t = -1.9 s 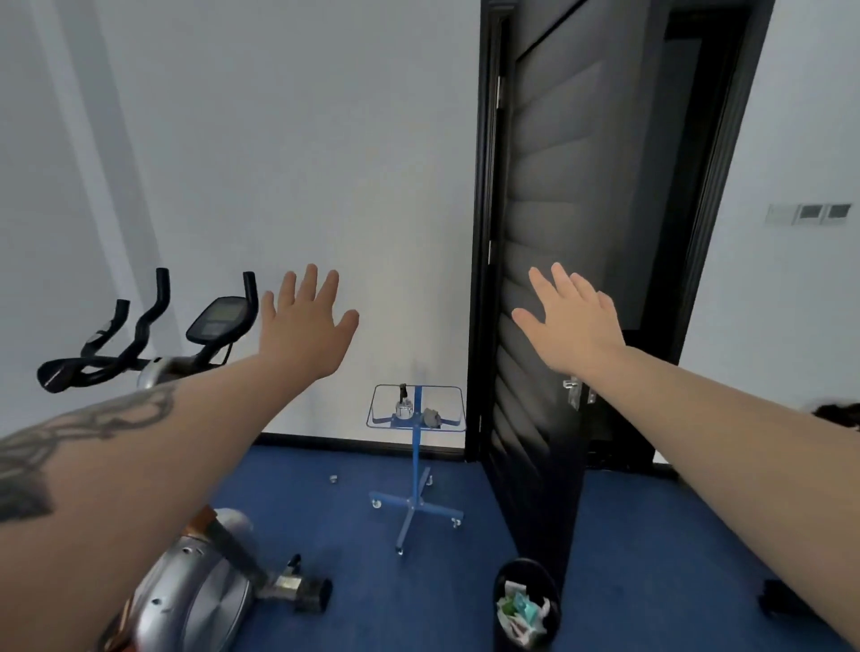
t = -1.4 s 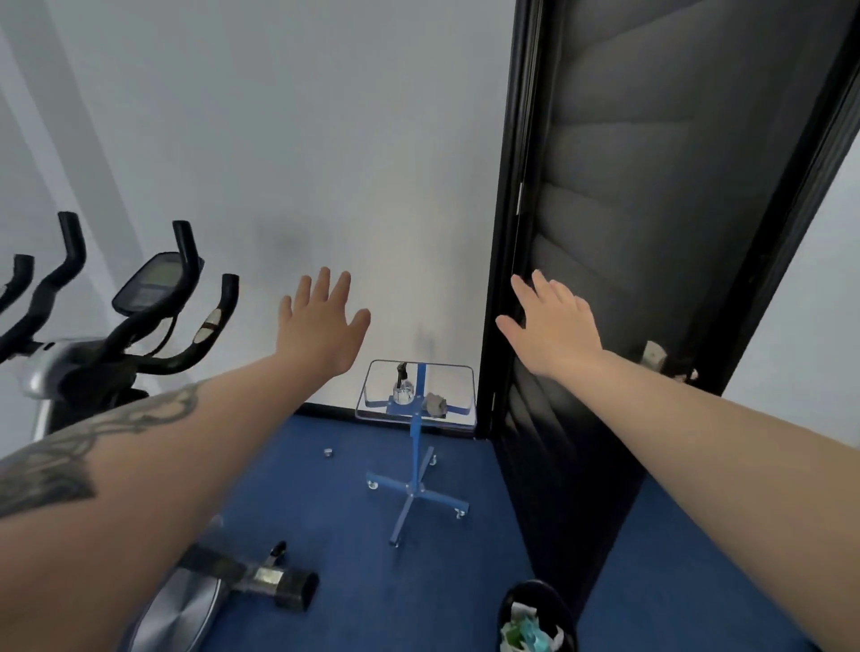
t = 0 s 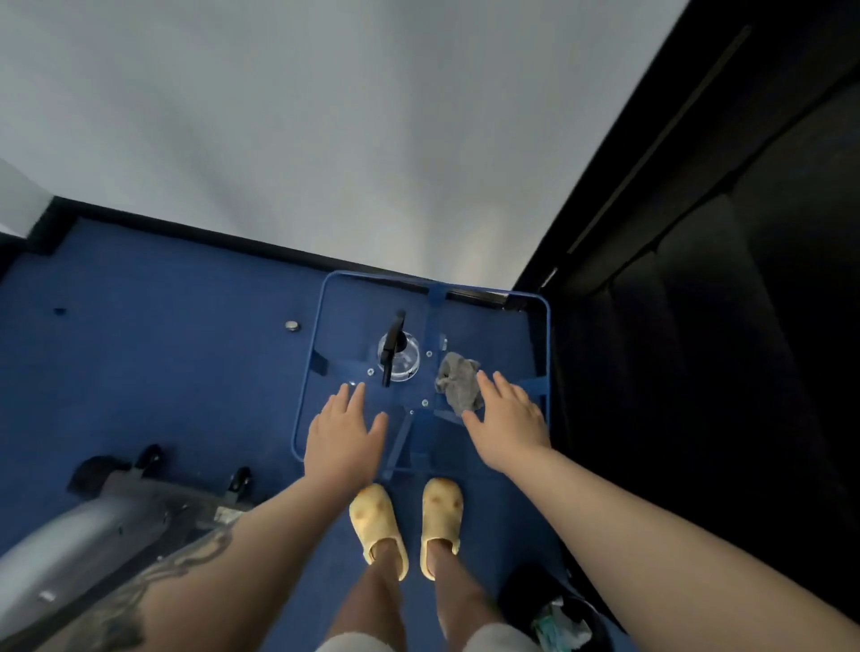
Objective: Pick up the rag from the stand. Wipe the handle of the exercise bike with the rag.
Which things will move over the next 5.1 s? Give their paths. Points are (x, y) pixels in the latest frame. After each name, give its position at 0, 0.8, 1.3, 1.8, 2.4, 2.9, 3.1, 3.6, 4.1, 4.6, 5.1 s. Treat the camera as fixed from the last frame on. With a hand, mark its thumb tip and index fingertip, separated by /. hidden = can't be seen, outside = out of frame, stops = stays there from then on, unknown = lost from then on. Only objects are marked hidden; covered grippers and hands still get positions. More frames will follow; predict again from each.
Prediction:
gray rag: (458, 380) (470, 366) (370, 247) outside hidden hidden hidden hidden hidden hidden hidden
left hand: (380, 408)/(357, 378) (352, 382)/(336, 350) (153, 336)/(87, 271) unknown
right hand: (467, 404)/(483, 364) (464, 360)/(477, 349) (351, 262)/(360, 216) unknown

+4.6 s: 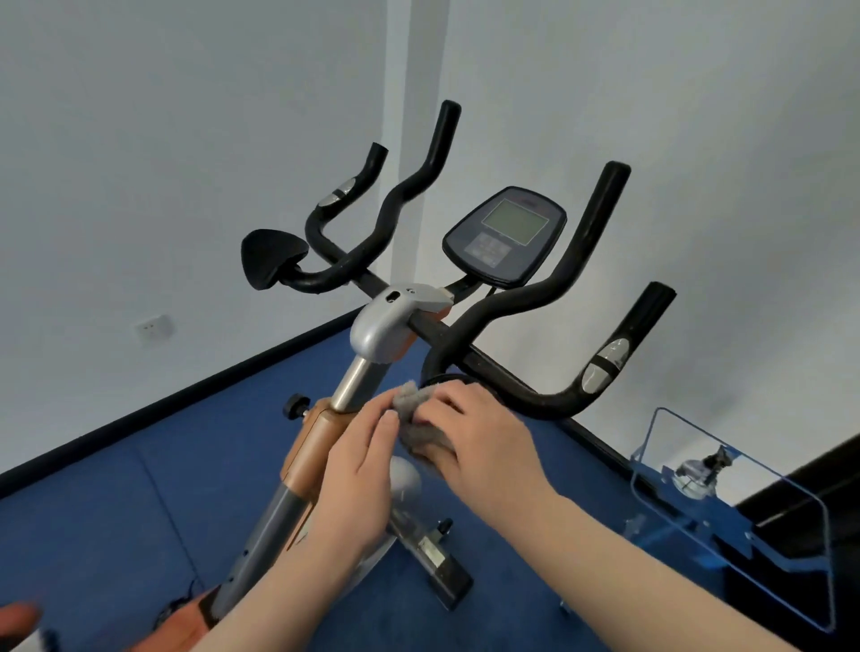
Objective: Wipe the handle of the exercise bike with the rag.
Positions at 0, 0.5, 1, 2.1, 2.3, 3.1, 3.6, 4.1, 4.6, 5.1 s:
gray rag: (421, 417) (424, 441) (558, 388) (427, 376) (482, 401) (476, 364) (476, 364) (596, 360) (609, 347) (624, 297)
left hand: (392, 410)/(414, 387) (391, 422)/(414, 402) (403, 408)/(426, 392) (400, 412)/(432, 400) (425, 406)/(441, 381) (464, 400)/(458, 356) (466, 403)/(462, 359) (546, 360)/(552, 340) (538, 365)/(550, 361) (536, 367)/(548, 364)
right hand: (421, 441)/(416, 419) (433, 467)/(422, 448) (547, 392)/(544, 376) (432, 386)/(424, 363) (482, 391)/(480, 368) (468, 345)/(478, 360) (465, 343)/(470, 354) (608, 354)/(594, 340) (613, 330)/(600, 326) (644, 276)/(636, 273)

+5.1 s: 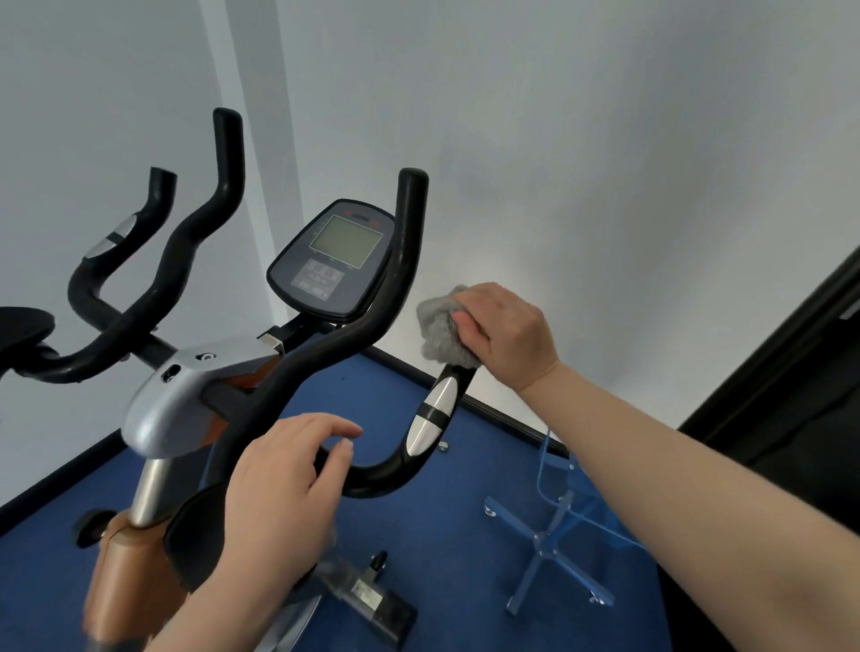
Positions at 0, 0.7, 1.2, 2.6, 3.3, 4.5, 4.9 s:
gray rag: (447, 327) (449, 394) (374, 445) (256, 344) (218, 397) (242, 381) (333, 332)
left hand: (344, 442)/(359, 434) (346, 443)/(365, 438) (303, 438)/(326, 421) (218, 462)/(208, 447) (224, 467)/(203, 466) (253, 418)/(249, 391) (266, 395)/(273, 362)
right hand: (461, 301)/(458, 295) (445, 393)/(467, 369) (383, 475)/(371, 431) (244, 328)/(249, 311) (206, 389)/(198, 391) (236, 372)/(229, 364) (343, 308)/(336, 303)

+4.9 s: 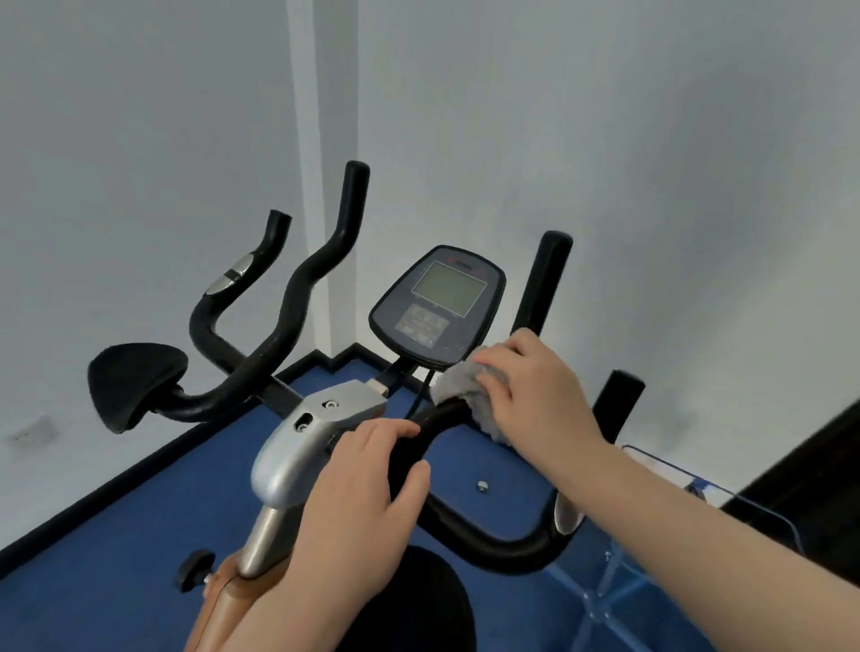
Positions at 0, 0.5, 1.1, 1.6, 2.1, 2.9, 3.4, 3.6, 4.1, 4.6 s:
gray rag: (470, 391) (502, 362) (586, 192) (555, 265) (544, 305) (512, 288) (477, 379) (416, 406) (356, 492) (368, 543)
left hand: (430, 462)/(433, 426) (473, 410)/(480, 382) (503, 391)/(510, 368) (502, 398)/(512, 373) (502, 401)/(507, 372) (460, 402)/(469, 377) (381, 497)/(394, 451) (361, 517)/(375, 471) (332, 548)/(332, 512) outside/(314, 590)
right hand: (484, 368)/(472, 362) (512, 358)/(500, 349) (604, 167)/(595, 153) (578, 256)/(601, 227) (551, 301)/(551, 296) (550, 278)/(529, 261) (475, 367)/(471, 372) (413, 405)/(409, 405) (352, 512)/(346, 509) (356, 540)/(337, 510)

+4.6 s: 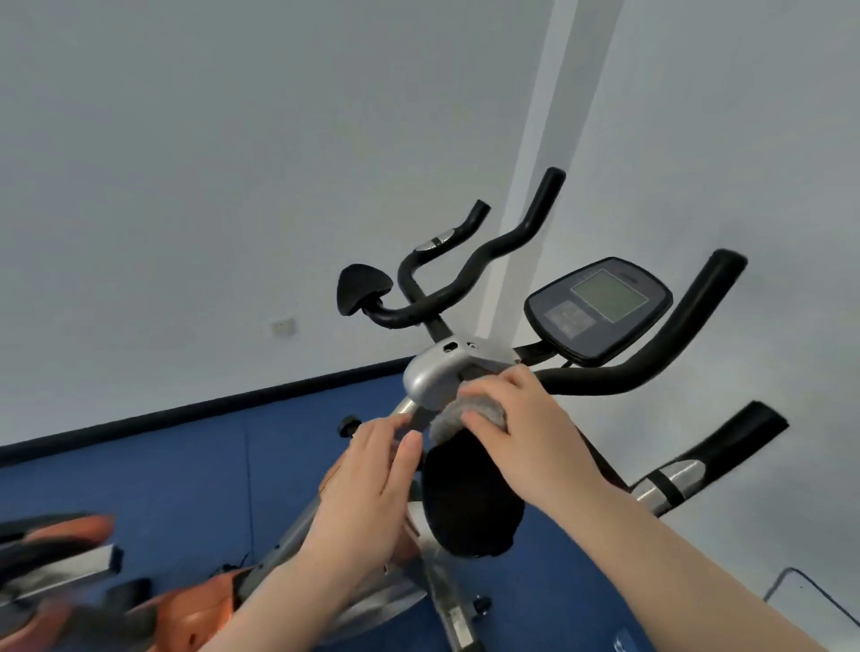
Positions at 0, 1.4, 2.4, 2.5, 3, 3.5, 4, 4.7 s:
gray rag: (468, 417) outside outside outside outside (86, 257) (150, 264) (312, 271)
right hand: (461, 408)/(456, 387) outside outside outside outside (92, 255)/(103, 244) (161, 263)/(170, 250) (318, 270)/(330, 258)

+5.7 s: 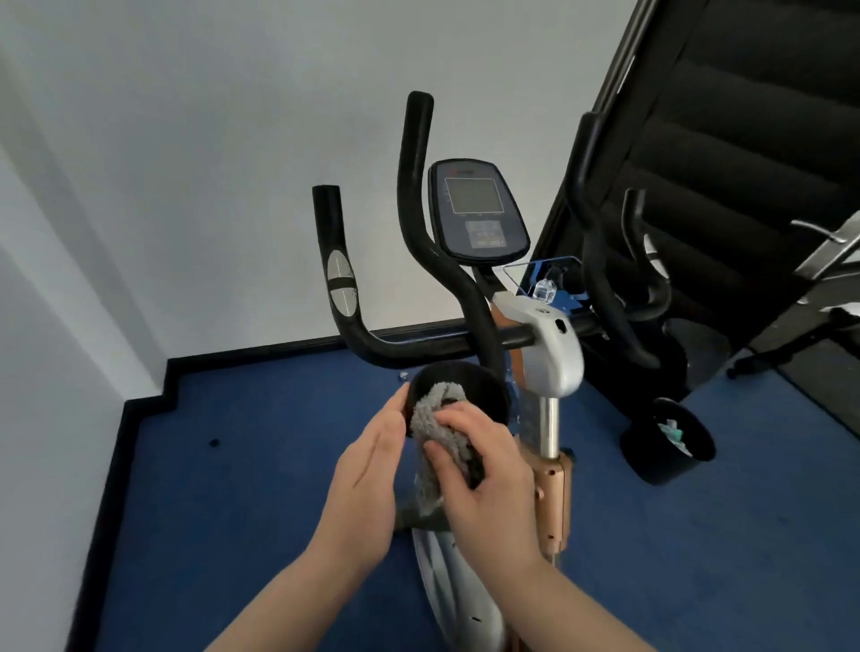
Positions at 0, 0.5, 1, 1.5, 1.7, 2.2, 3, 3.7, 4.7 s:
gray rag: (441, 433) (459, 412) (460, 382) (492, 443) (461, 471) (436, 425) (497, 332) (478, 311) (474, 304)
left hand: (400, 416)/(426, 380) (430, 405)/(442, 370) (423, 397)/(434, 376) (424, 402)/(421, 357) (426, 407)/(428, 356) (407, 380)/(433, 360) (467, 328)/(461, 297) (441, 327)/(448, 321) (445, 315)/(454, 311)
right hand: (427, 442)/(430, 410) (473, 435)/(452, 418) (448, 360)/(441, 348) (499, 425)/(506, 410) (484, 454)/(477, 450) (423, 427)/(418, 396) (482, 323)/(478, 305) (472, 301)/(467, 289) (464, 313)/(470, 293)

